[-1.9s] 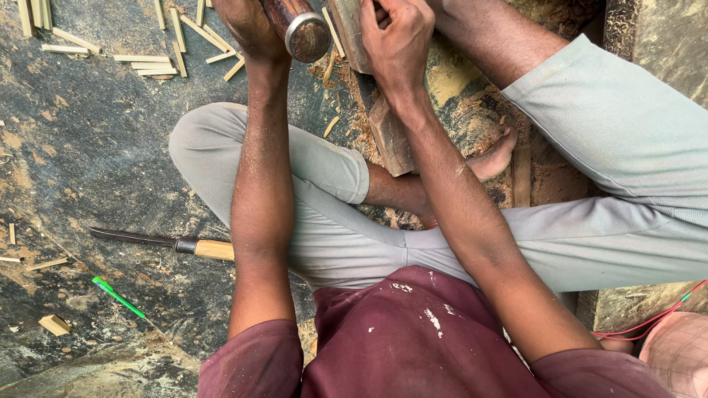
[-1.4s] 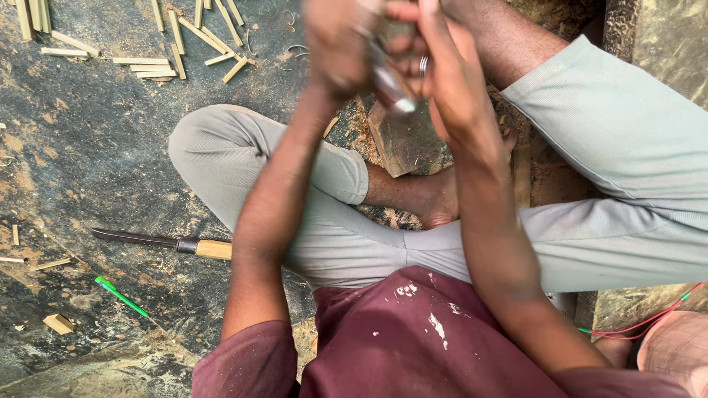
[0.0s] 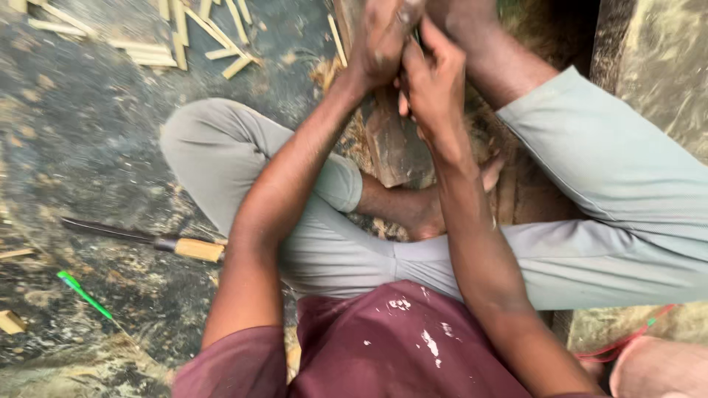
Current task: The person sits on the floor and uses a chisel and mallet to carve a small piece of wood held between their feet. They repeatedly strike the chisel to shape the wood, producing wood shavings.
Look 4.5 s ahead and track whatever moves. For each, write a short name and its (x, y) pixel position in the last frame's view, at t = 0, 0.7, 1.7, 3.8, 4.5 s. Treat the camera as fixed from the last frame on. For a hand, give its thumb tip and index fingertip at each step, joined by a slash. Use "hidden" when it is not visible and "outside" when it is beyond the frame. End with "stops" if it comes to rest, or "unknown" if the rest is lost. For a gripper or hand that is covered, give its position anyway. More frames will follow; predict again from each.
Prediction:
chisel with dark red handle and metal cap: (407, 50) (403, 44) (399, 85) hidden hidden
bunch of short bamboo strips: hidden hidden hidden (165, 36) (250, 35)
left hand: (410, 4)/(412, 9) (394, 9)/(399, 29) (402, 35)/(396, 32) (388, 23)/(378, 33) outside
right hand: (402, 36)/(399, 5) (396, 48)/(396, 15) (405, 51)/(391, 27) (144, 25)/(156, 12) (189, 84)/(175, 65)

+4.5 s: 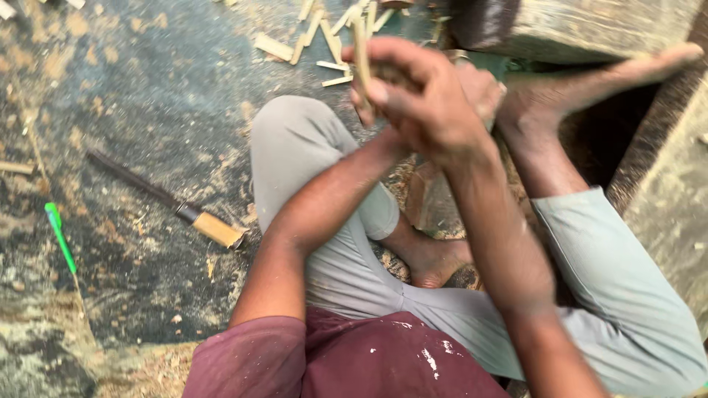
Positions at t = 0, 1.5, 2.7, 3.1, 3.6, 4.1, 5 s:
chisel with dark red handle and metal cap: hidden hidden (427, 90) (448, 84) (452, 79) (449, 66) (430, 117)
bunch of short bamboo strips: (363, 66) outside stops
small greenish bamboo strip: hidden hidden (507, 90) (499, 81) (528, 89) (519, 105) (502, 131)
left hand: (489, 80)/(472, 84) (457, 129)/(443, 134) (448, 45)/(421, 62) (468, 33)/(445, 55) (470, 26)/(443, 53) (467, 10)/(439, 41) (470, 98)/(460, 50)
right hand: (371, 93)/(357, 72) (462, 121)/(459, 117) (500, 104)/(504, 103) (497, 96)/(497, 93) (545, 99)/(547, 92) (520, 80)/(521, 78) (501, 136)/(504, 131)

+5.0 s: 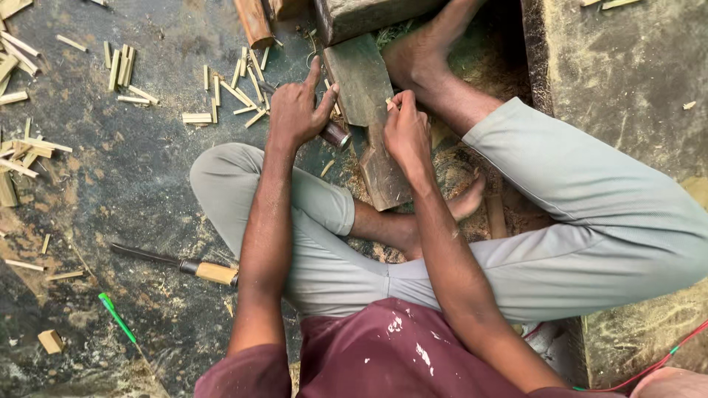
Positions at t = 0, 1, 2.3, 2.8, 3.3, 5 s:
chisel with dark red handle and metal cap: (319, 122) (333, 127) (334, 127) (338, 127) (338, 119) (379, 127)
left hand: (337, 93)/(315, 61) (346, 102)/(329, 71) (343, 95)/(329, 91) (340, 95)/(331, 93) (336, 85)/(332, 83) (384, 96)/(386, 87)
right hand: (390, 107)/(394, 102) (365, 68)/(366, 65) (357, 75)/(364, 89) unknown

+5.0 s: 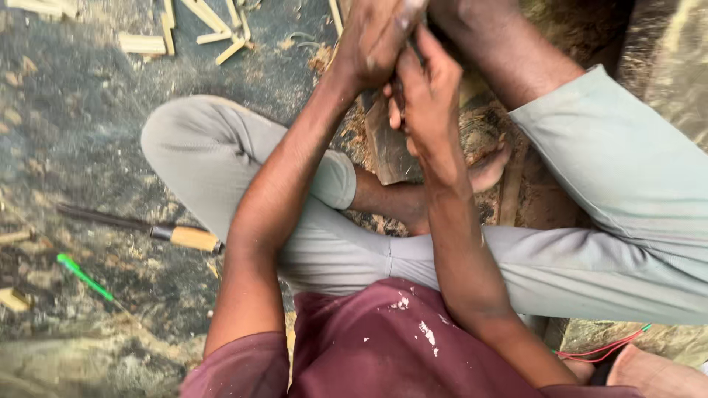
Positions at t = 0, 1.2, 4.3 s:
chisel with dark red handle and metal cap: (403, 66) (394, 86) (407, 58)
right hand: (399, 43)/(388, 19) (400, 52)/(382, 44) (423, 28)/(406, 33)

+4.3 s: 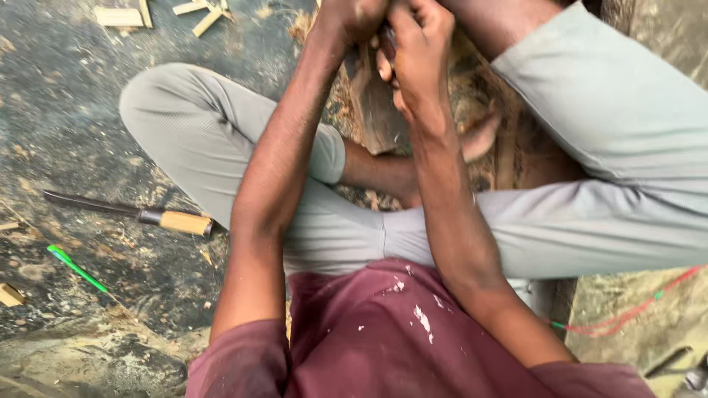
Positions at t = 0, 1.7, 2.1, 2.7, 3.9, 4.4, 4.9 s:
chisel with dark red handle and metal cap: (387, 39) (390, 49) (391, 42) (241, 9) hidden hidden (343, 48)
right hand: (400, 8)/(384, 15) (394, 11)/(373, 7) (389, 2)/(373, 16) outside/(429, 9) outside/(372, 6) outside/(366, 6) (381, 26)/(360, 33)

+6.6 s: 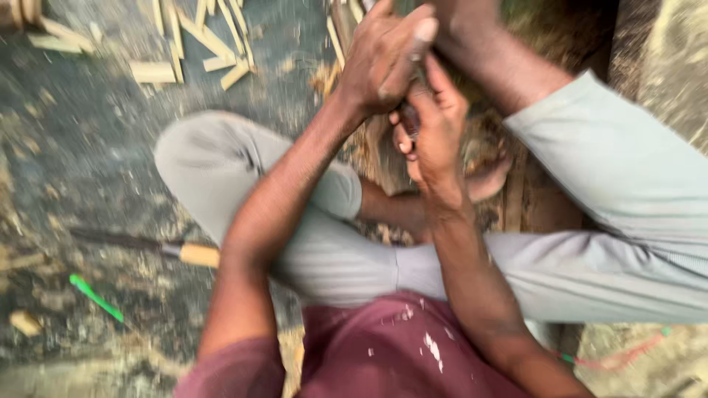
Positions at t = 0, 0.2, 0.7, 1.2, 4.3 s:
chisel with dark red handle and metal cap: (407, 99) (412, 102) (415, 100) (409, 83) (413, 97)
left hand: (421, 31)/(421, 32) (437, 37)/(435, 43) (427, 34)/(421, 49) (420, 27)/(422, 28) unknown
right hand: (413, 74)/(413, 37) (426, 88)/(425, 52) (421, 78)/(413, 49) (414, 48)/(415, 8) (423, 57)/(420, 21)

